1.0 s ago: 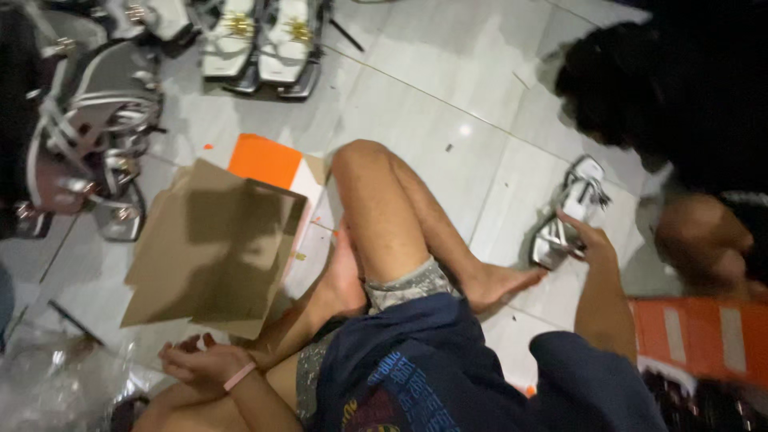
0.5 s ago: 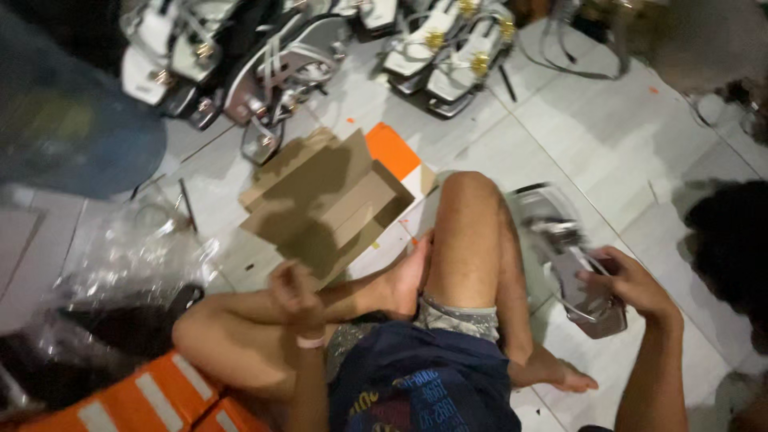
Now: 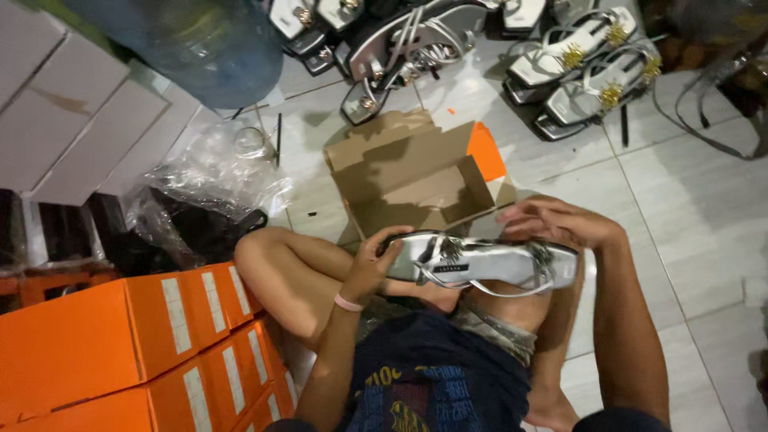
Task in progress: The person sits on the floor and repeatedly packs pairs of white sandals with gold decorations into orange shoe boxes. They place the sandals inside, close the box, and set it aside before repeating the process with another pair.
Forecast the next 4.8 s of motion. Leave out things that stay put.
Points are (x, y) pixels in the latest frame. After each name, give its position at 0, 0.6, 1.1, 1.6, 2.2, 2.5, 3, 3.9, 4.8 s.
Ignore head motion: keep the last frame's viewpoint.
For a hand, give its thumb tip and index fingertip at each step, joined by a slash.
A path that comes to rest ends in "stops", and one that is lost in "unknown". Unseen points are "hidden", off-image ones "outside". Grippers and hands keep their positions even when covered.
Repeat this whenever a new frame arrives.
white sandal with black sole: (480, 262) (526, 236) (527, 240) (427, 191) (428, 197) (414, 198) (414, 198) (414, 198) hidden
white sandal with black sole: (462, 239) (414, 218) (426, 211) (419, 225) (419, 225) (419, 225) (419, 225) hidden hidden
left hand: (401, 243)/(410, 231) (362, 228)/(363, 214) (402, 215)/(397, 191) (383, 224)/(385, 206) (377, 225)/(381, 215) (373, 236)/(355, 212) (370, 229)/(362, 210) (385, 224)/(365, 212) (398, 234)/(400, 217)
right hand: (537, 219)/(507, 221) (579, 243)/(572, 225) (580, 253)/(575, 233) (485, 205)/(467, 193) (475, 200)/(469, 190) (483, 189)/(483, 169) (473, 217)/(470, 176) (407, 169)/(420, 115) (452, 228)/(428, 205)

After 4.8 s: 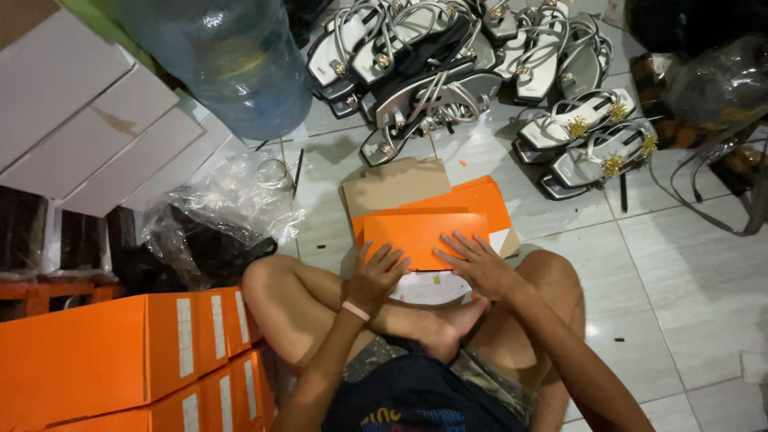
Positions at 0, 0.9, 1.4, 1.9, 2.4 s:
orange shoe box: (425, 238) (425, 242) (424, 243) (422, 239) (392, 241)
left hand: (404, 276)/(408, 260) (422, 285)/(416, 277) (423, 277)/(417, 271) (422, 273)/(426, 266) (394, 297)/(367, 276)
right hand: (457, 276)/(436, 251) (440, 287)/(444, 280) (439, 276)/(440, 265) (436, 271)/(437, 261) (405, 263)/(394, 207)

